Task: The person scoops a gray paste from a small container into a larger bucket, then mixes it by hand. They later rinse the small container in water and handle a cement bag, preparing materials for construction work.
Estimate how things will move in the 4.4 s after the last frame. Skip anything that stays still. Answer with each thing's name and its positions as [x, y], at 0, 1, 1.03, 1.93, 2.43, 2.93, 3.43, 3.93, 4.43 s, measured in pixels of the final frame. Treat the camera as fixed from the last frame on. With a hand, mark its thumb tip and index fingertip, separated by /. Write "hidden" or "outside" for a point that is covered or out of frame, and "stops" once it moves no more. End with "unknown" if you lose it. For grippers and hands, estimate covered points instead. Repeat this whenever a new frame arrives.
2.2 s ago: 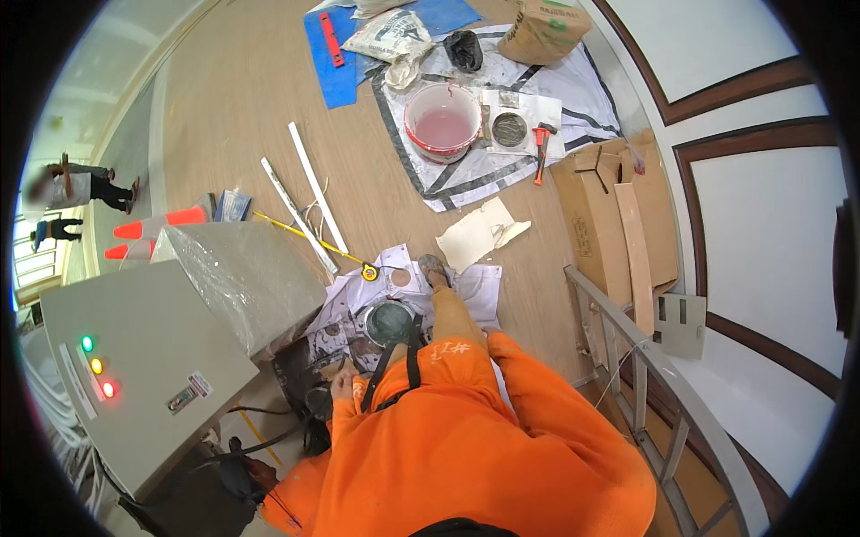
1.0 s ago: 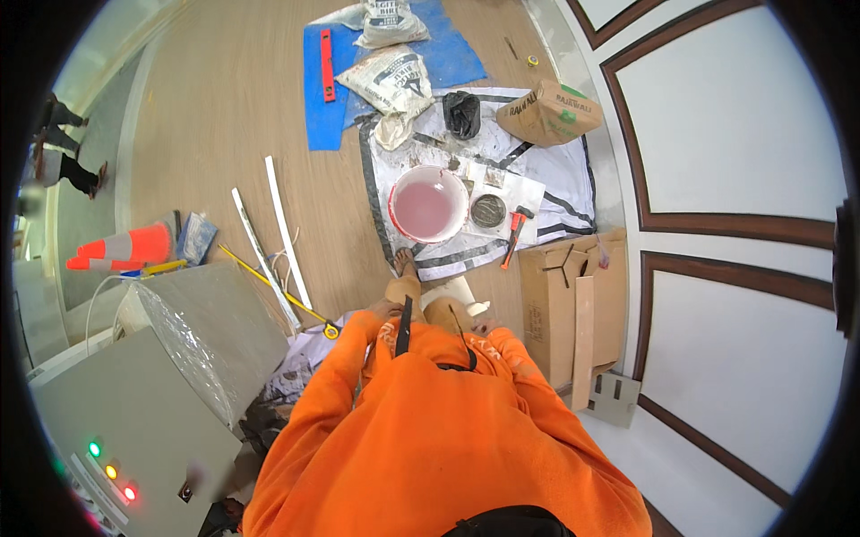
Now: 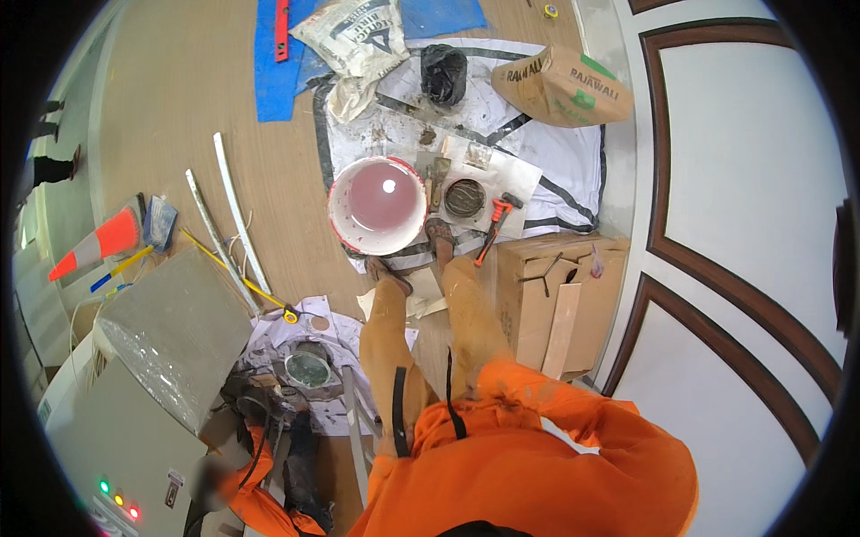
small red and white container: [465, 197] [468, 212] [467, 216] [365, 270] [309, 259] [363, 208] [377, 185] stops
left hand: [416, 426]/[404, 418] [441, 271]/[437, 270] [445, 266]/[439, 263] [346, 303]/[348, 287] [322, 289]/[302, 288] [362, 230]/[339, 217] [370, 189]/[351, 175] [371, 191]/[352, 171] [378, 197]/[357, 179]
right hand: [471, 384]/[475, 387] [485, 230]/[489, 222] [486, 235]/[490, 227] [457, 190]/[453, 185] [454, 141]/[450, 131] [454, 198]/[449, 188] [423, 212]/[417, 202] [428, 201]/[423, 190] [426, 203]/[421, 191]

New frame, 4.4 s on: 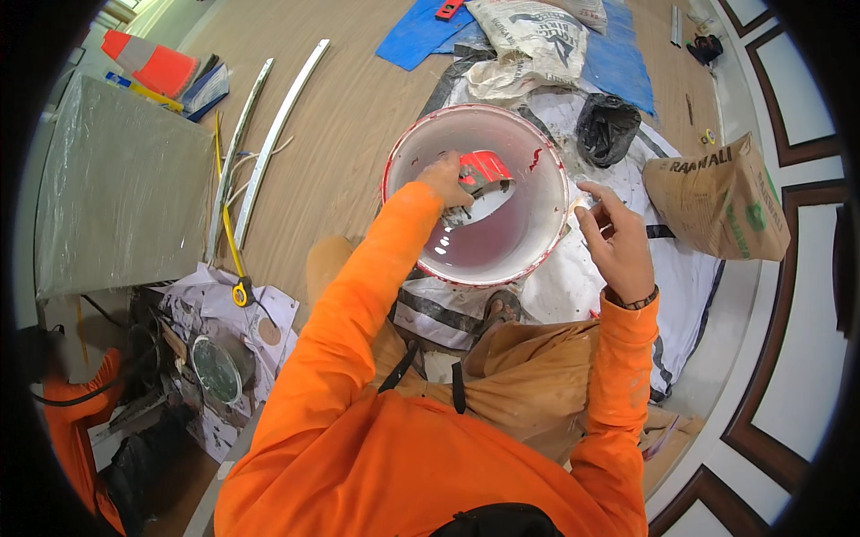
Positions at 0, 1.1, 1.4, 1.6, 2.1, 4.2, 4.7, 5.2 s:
small red and white container: [480, 187] [474, 186] [480, 189] [486, 184] [370, 149] [194, 400] [204, 414] [210, 408]
clear plastic cup: hidden hidden hidden hidden hidden hidden [242, 361] [202, 377]
left hand: [467, 202]/[454, 162] [468, 181]/[464, 170] [462, 180]/[450, 173] [455, 177]/[444, 168] [318, 185]/[333, 173] [200, 410]/[204, 414] [211, 432]/[213, 428] [217, 421]/[218, 425]
right hand: [582, 214]/[582, 191] [580, 195]/[574, 173] [583, 201]/[582, 178] [580, 191]/[579, 169] [535, 124]/[536, 98] [138, 269]/[132, 269] [232, 358]/[236, 354] [207, 367]/[204, 374]

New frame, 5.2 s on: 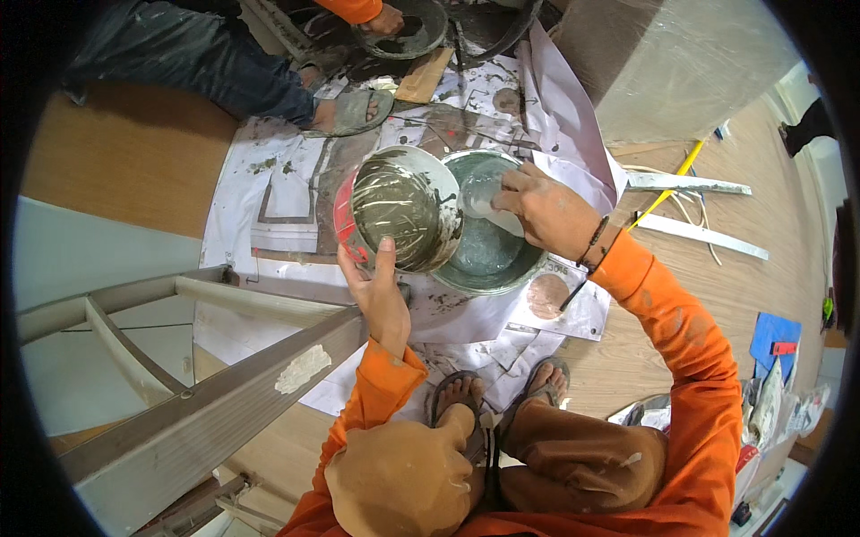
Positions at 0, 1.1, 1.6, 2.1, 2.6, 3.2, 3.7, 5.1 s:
small red and white container: [399, 211] [392, 221] [435, 228] [434, 228] [434, 225] [430, 224] [432, 219] [414, 215]
clear plastic cup: [485, 197] [491, 220] hidden hidden hidden hidden hidden hidden
left hand: [382, 242]/[353, 227] [372, 266]/[352, 248] [396, 264]/[397, 252] [399, 263]/[398, 249] [400, 262]/[394, 242] [392, 265]/[388, 244] [400, 260]/[389, 245] [400, 252]/[356, 229]
right hand: [521, 220]/[500, 208] [521, 226]/[506, 218] [418, 249]/[415, 208] [422, 268]/[403, 236] [406, 268]/[389, 226] [430, 237]/[411, 198] [442, 280]/[417, 265] [493, 256]/[473, 222]

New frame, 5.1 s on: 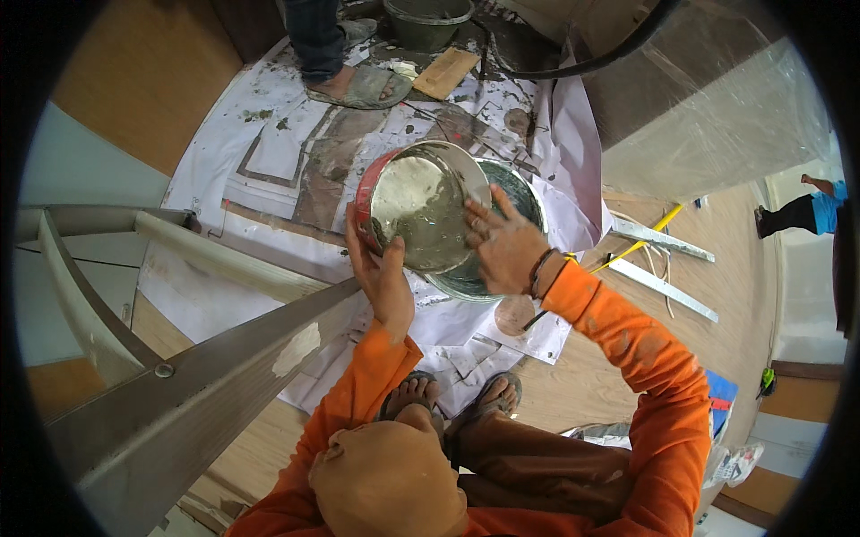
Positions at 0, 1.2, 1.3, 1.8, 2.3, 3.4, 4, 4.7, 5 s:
small red and white container: [423, 207] [445, 204] [447, 206] stops
left hand: [401, 241]/[356, 206] [417, 231]/[382, 199] [418, 232]/[384, 198] [405, 223]/[379, 193] [391, 207]/[384, 190] [404, 219]/[395, 198] [411, 220]/[396, 194] [406, 224]/[392, 197] [390, 217]/[394, 198]
right hand: [484, 266]/[470, 228] [471, 304]/[452, 269] [492, 279]/[476, 252] [509, 224]/[493, 207] [493, 259]/[488, 238] [412, 225]/[419, 181] [426, 218]/[460, 184] [432, 232]/[460, 199] [401, 223]/[417, 175]

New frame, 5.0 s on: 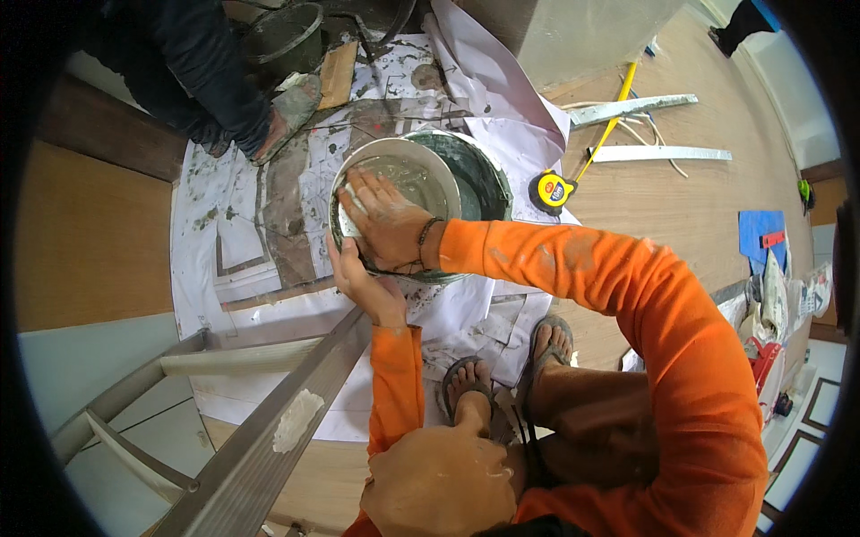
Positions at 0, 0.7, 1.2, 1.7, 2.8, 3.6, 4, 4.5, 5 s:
left hand: [341, 247]/[341, 225] [320, 255]/[342, 223] [330, 247]/[348, 223] [331, 250]/[345, 225] [335, 241]/[331, 223] [341, 239]/[327, 223] [341, 239]/[324, 226] [340, 233]/[324, 218] [346, 248]/[313, 236]
right hand: [358, 244]/[347, 193] [377, 241]/[349, 215] [388, 243]/[357, 226] [411, 280]/[376, 268] [462, 225]/[413, 173] [450, 269]/[386, 197] [441, 272]/[383, 198] [445, 265]/[441, 225] [395, 293]/[365, 267]

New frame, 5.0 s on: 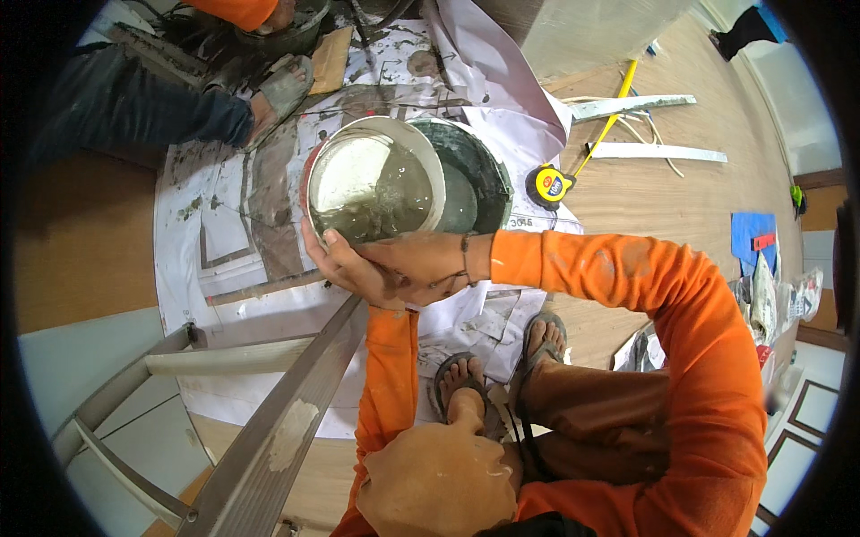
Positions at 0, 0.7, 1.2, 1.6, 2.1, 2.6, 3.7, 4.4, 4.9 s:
left hand: [330, 246]/[293, 233] [326, 221]/[306, 206] [312, 218]/[307, 207] [313, 223]/[305, 208] [326, 208]/[313, 193] [324, 215]/[316, 208] [319, 197]/[330, 191] [334, 195]/[328, 186] [322, 224]/[321, 210]
right hand: [382, 292]/[349, 265] [437, 191]/[420, 166] [428, 276]/[417, 250] [396, 278]/[373, 259] [437, 160]/[408, 146] [434, 246]/[431, 232] [455, 240]/[431, 223] [447, 192]/[430, 181] [389, 286]/[362, 263]

